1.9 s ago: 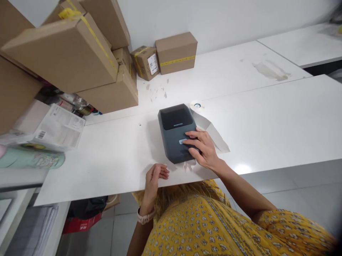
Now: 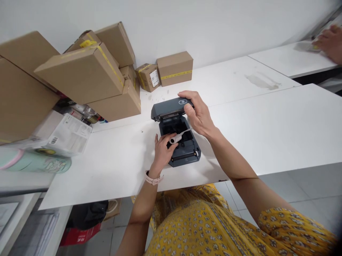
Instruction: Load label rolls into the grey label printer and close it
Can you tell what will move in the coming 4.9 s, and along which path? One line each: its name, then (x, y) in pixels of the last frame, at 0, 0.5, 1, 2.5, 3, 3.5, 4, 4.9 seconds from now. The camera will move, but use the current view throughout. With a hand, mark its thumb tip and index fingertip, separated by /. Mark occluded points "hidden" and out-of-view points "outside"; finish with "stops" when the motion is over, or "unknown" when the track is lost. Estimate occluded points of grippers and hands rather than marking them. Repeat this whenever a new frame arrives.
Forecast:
grey label printer: (176, 132) (178, 134) (177, 129) (176, 128) (179, 134) (178, 132) (177, 128) (173, 120)
small narrow label roll: (176, 139) (176, 139) (175, 139) (173, 139) (151, 174) (168, 170) (169, 167) (169, 165)
left hand: (176, 143)/(177, 135) (176, 141)/(176, 137) (176, 141)/(177, 136) (175, 141)/(174, 136) (144, 172)/(150, 163) (166, 179)/(171, 178) (168, 175)/(170, 166) (169, 172)/(165, 158)
right hand: (186, 105)/(176, 96) (205, 110)/(202, 126) (205, 105)/(199, 100) (162, 119)/(164, 126) (164, 134)/(162, 131) unknown

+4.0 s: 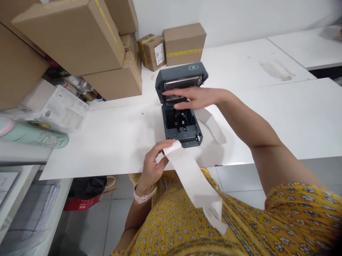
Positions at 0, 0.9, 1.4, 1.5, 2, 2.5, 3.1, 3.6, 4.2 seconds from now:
grey label printer: (181, 110) (178, 102) stops
small narrow label roll: (172, 148) (171, 146) (226, 147) (245, 130) (229, 122) stops
large wide label roll: (202, 98) (202, 98) (202, 98) (202, 98) (202, 98) (202, 98) (198, 99) (199, 99) (178, 110)
left hand: (170, 155)/(172, 147) (171, 153)/(167, 139) (204, 158)/(202, 135) (189, 142)/(189, 128) (175, 126)/(178, 124) (166, 120)/(167, 128) (164, 119)/(168, 128) stops
right hand: (176, 111)/(162, 98) (175, 112)/(167, 112) (229, 149)/(219, 141) (243, 135)/(237, 127) (233, 119)/(230, 115) (218, 94)/(214, 92) (199, 99)/(191, 95) (203, 108)/(195, 96) (183, 119)/(175, 105)

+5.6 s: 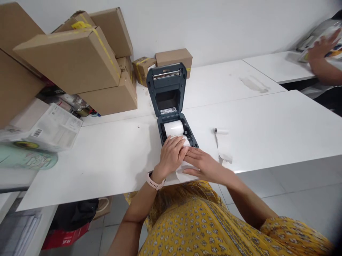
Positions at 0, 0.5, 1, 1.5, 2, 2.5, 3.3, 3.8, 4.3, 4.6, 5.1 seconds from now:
grey label printer: (172, 117) (172, 116) (177, 133) (176, 134) (176, 133) (177, 132) (177, 133) (178, 134) (179, 131) (174, 119) (172, 117)
left hand: (186, 146)/(187, 140) (192, 171)/(191, 155) (165, 158)/(159, 147) (174, 145)/(154, 133) (171, 166)/(173, 175) (188, 167)/(184, 178) (162, 156)/(161, 146) (167, 157)/(159, 144) unknown
right hand: (182, 171)/(177, 159) (185, 43)/(165, 63) (196, 147)/(187, 139) (196, 151)/(184, 146) (197, 150)/(186, 144) (196, 148)/(185, 146) (190, 149)/(183, 139) (200, 146)/(197, 133) (206, 138)/(197, 121) (192, 94)/(188, 76) (181, 95)/(185, 95)

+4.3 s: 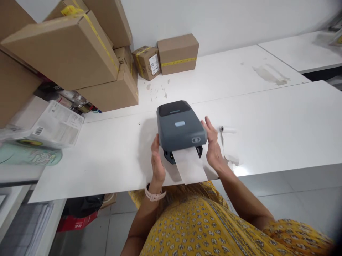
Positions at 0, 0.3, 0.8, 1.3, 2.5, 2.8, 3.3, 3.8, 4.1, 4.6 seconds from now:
grey label printer: (181, 131) (175, 118) (173, 114) (173, 114) (171, 113) (171, 111) (170, 114) (172, 111) stops
small narrow label roll: (228, 130) hidden hidden hidden (231, 127) (237, 129) (174, 136) stops
large wide label roll: (176, 128) (176, 128) (176, 128) (176, 128) (205, 119) stops
right hand: (210, 141)/(200, 120) (196, 90)/(192, 67) (184, 91)/(188, 89) (175, 137)/(165, 124) (227, 127)/(222, 124) (230, 132)/(225, 126) (187, 142)/(174, 132) (177, 136)/(176, 134) (178, 136)/(174, 133) (176, 138)/(176, 138)

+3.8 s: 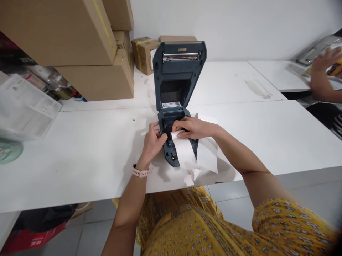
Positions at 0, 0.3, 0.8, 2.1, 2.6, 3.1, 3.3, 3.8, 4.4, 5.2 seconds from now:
grey label printer: (175, 109) (175, 109) (175, 109) (175, 109) (175, 109) (175, 109) (175, 109) (175, 109) (176, 109) (180, 133)
large wide label roll: (205, 121) (205, 121) (205, 121) (205, 121) (205, 121) (205, 121) (205, 122) (209, 115) stops
left hand: (165, 134)/(160, 124) (165, 134)/(160, 124) (166, 133)/(160, 124) (173, 133)/(161, 119) (173, 133)/(162, 119) (188, 149)/(188, 138) (190, 155)/(189, 141) (186, 153)/(186, 141) (189, 159)/(189, 143) (197, 213)/(202, 197)
right hand: (178, 135)/(176, 134) (180, 136)/(175, 132) (177, 137)/(177, 138) (180, 153)/(176, 142) (186, 160)/(176, 139) (212, 159)/(204, 146) (211, 130)/(207, 117) (210, 124)/(199, 106) (209, 34)/(188, 42) (194, 152)/(182, 141)

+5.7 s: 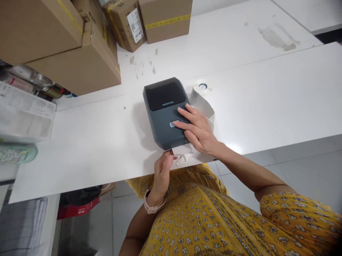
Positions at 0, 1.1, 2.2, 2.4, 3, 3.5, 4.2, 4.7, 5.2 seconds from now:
grey label printer: (168, 114) (168, 114) (169, 106) (165, 99) (161, 92) stops
small narrow label roll: hidden hidden (169, 117) (169, 117) (169, 116) (189, 98) (193, 105) (194, 105) hidden
large wide label roll: (203, 90) (203, 90) (203, 90) (203, 90) (203, 90) (203, 90) (203, 90) (203, 91) (185, 101)
left hand: (170, 153)/(178, 159) (188, 149)/(186, 149) (150, 112)/(146, 102) (156, 113)/(147, 101) (161, 115)/(147, 100) (155, 116)/(140, 99) unknown
right hand: (185, 132)/(170, 124) (183, 130)/(171, 124) (180, 83)/(182, 15) (157, 33)/outside (166, 113)/(161, 114) (194, 108)/(174, 100) (192, 111)/(187, 108) (204, 101)/(194, 85) unknown

